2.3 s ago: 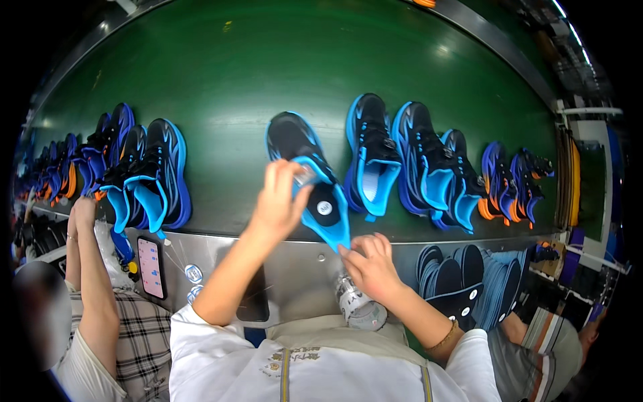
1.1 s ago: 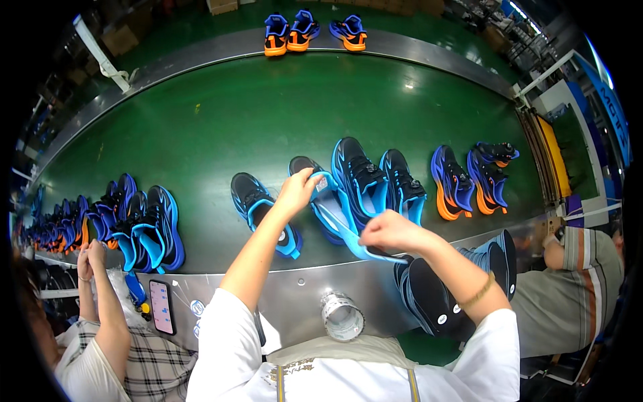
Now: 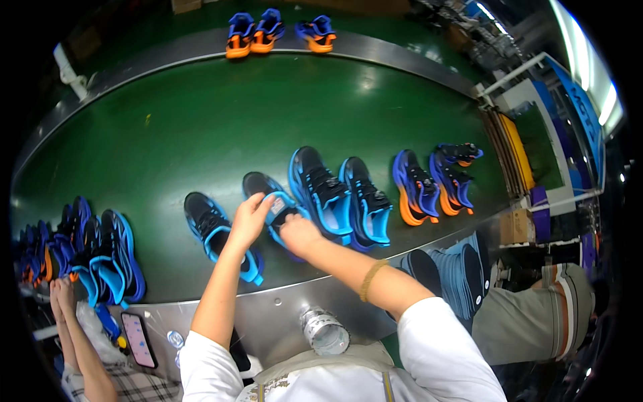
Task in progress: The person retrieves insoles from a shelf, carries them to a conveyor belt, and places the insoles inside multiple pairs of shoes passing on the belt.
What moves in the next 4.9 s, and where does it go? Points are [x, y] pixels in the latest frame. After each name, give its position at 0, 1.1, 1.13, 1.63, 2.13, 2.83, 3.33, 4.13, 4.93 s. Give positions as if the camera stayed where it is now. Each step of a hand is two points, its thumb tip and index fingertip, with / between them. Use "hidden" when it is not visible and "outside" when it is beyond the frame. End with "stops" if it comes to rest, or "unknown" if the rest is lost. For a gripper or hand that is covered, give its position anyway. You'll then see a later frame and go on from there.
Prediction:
black and cyan sneaker: [275, 211] [275, 216] [274, 216] [281, 221] [301, 233] stops
pair of black and cyan sneakers: [342, 198] [342, 198] [342, 198] [342, 198] [342, 198] [330, 196] [327, 286] [324, 313] [324, 313]
black, purple and orange sneaker: [415, 187] [415, 187] [415, 187] [415, 187] [415, 187] [415, 187] [411, 188] [413, 207] [381, 199]
black insole with blue underside: [285, 219] [293, 230] [292, 229] [292, 231] [293, 231] [293, 231] hidden hidden hidden
left hand: [273, 197]/[267, 209] [282, 216]/[276, 200] [282, 216]/[276, 201] [275, 214]/[269, 207] [376, 340]/[374, 337] [373, 249]/[349, 228] [366, 336]/[341, 322] [421, 170]/[406, 154] [397, 177]/[391, 163]
right hand: [286, 234]/[289, 231] [301, 259]/[305, 247] [300, 257]/[300, 243] [323, 288]/[320, 261] [380, 346]/[374, 310] [414, 324]/[418, 289] [418, 214]/[420, 204] [439, 233]/[440, 219] [437, 314]/[445, 297]

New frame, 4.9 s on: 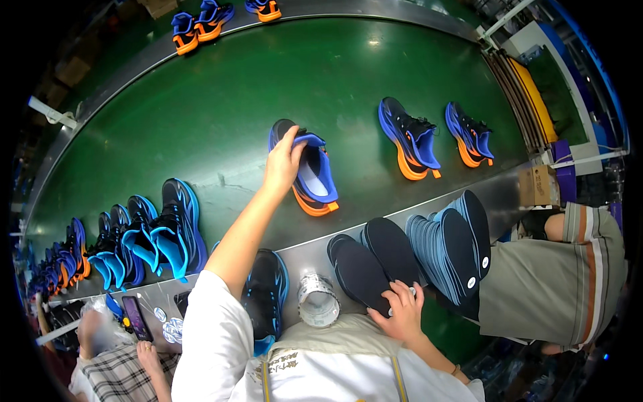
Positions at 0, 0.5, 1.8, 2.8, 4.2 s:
black, purple and orange sneaker: [303, 169] [318, 166] [218, 196] stops
black, purple and orange sneaker: [409, 139] [409, 139] [396, 144] [278, 159] [278, 159]
black, purple and orange sneaker: [468, 134] [468, 134] [489, 130] [354, 141] [354, 141]
left hand: [303, 143]/[295, 128] [306, 141]/[300, 129] [412, 128]/[407, 117] [407, 334]/[407, 334] outside
right hand: [372, 311]/[384, 291] [473, 231]/[478, 216] [500, 122]/[500, 120] [466, 370]/[469, 362] outside

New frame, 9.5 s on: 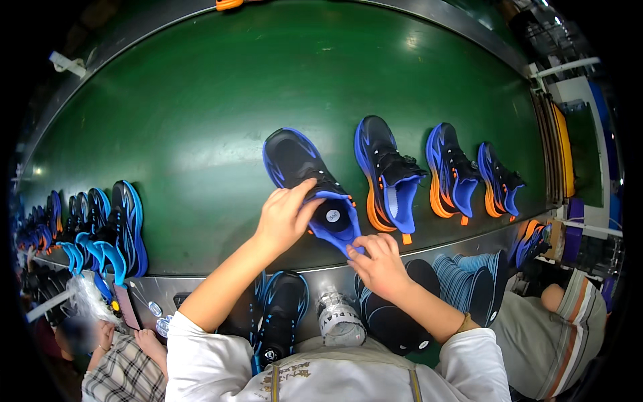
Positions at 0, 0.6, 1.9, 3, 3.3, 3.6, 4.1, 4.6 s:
black, purple and orange sneaker: [309, 191] [281, 190] stops
black, purple and orange sneaker: [387, 176] [387, 176] [360, 179] [357, 184] [354, 181] [361, 193] [306, 166] [306, 166]
black, purple and orange sneaker: [451, 172] [451, 172] [451, 172] [451, 172] [451, 172] [451, 172] [451, 172] [424, 170]
black insole with blue underside: [333, 214] [281, 212] stops
black insole with blue underside: hidden [400, 327] [373, 187] [366, 194] [373, 203] [375, 219] [303, 183] [303, 183]
black insole with blue underside: hidden hidden hidden hidden hidden hidden [409, 303] [485, 255]
left hand: [319, 202]/[313, 182] [394, 177]/[397, 133] [362, 160]/[348, 146] [358, 167]/[350, 155] [377, 180]/[366, 158] [373, 212]/[377, 185] [434, 166]/[448, 132] [424, 127]/[415, 123]
right hand: [355, 264]/[351, 249] [409, 348]/[423, 326] [389, 216]/[390, 211] [384, 222]/[386, 214] [374, 236]/[377, 219] [402, 262]/[396, 248] [407, 338]/[423, 320] [480, 289]/[498, 269]

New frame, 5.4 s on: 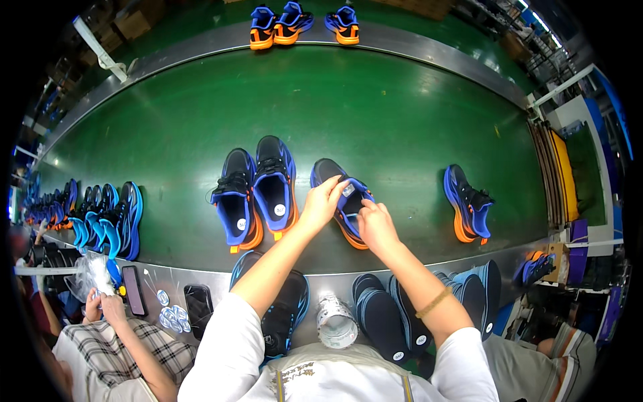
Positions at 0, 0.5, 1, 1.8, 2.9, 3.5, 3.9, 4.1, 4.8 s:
black, purple and orange sneaker: [344, 201] [342, 203] [342, 203] [344, 205] [292, 203] [285, 195] stops
black, purple and orange sneaker: [467, 204] [467, 204] [467, 204] [467, 204] [457, 204] [359, 212] [356, 210] [351, 208] [344, 208]
black insole with blue underside: [354, 204] [356, 208] [354, 213] hidden [291, 211] [285, 212] stops
black insole with blue underside: hidden hidden hidden hidden [416, 306] [421, 296] [440, 301] [386, 255] [353, 210]
left hand: [345, 182]/[340, 174] [347, 185]/[340, 177] [344, 191]/[338, 180] [347, 190]/[342, 179] [292, 180]/[292, 163] [361, 210]/[351, 177] [345, 182]/[343, 182] [347, 189]/[343, 182] [344, 196]/[342, 188]
right hand: [359, 216]/[361, 214] [363, 227]/[364, 222] [356, 226]/[357, 222] [353, 224]/[344, 215] [456, 234]/[468, 225] [415, 314]/[426, 294] [441, 319]/[450, 308] [392, 264]/[392, 262] [354, 230]/[358, 222]

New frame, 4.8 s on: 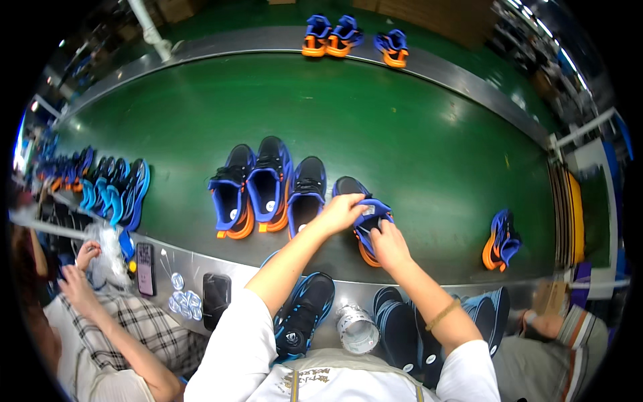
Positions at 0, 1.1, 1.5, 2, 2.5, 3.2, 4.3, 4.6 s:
black, purple and orange sneaker: [364, 219] [364, 222] [354, 218] [344, 234] [314, 210] stops
black, purple and orange sneaker: [500, 240] [500, 240] [500, 240] [500, 240] [500, 240] [415, 219] [381, 228] [386, 229]
black, purple and orange sneaker: hidden hidden hidden [500, 224] [512, 239] [440, 207] [414, 206] [414, 206]
black insole with blue underside: [371, 223] [369, 233] [368, 236] [354, 263] [313, 225] stops
black insole with blue underside: hidden hidden hidden hidden [401, 338] [401, 338] [431, 295] [393, 237]
left hand: [366, 208]/[365, 200] [374, 205]/[369, 202] [356, 206]/[353, 199] [344, 244]/[348, 226] [310, 183]/[309, 162] [387, 246]/[396, 218] [373, 199]/[367, 199] [378, 204]/[374, 204]
right hand: [371, 242]/[375, 235] [382, 236]/[380, 230] [369, 265]/[378, 258] [373, 304]/[371, 291] [505, 267]/[513, 259] [430, 245]/[431, 240] [425, 325]/[439, 312] [402, 260]/[404, 259]

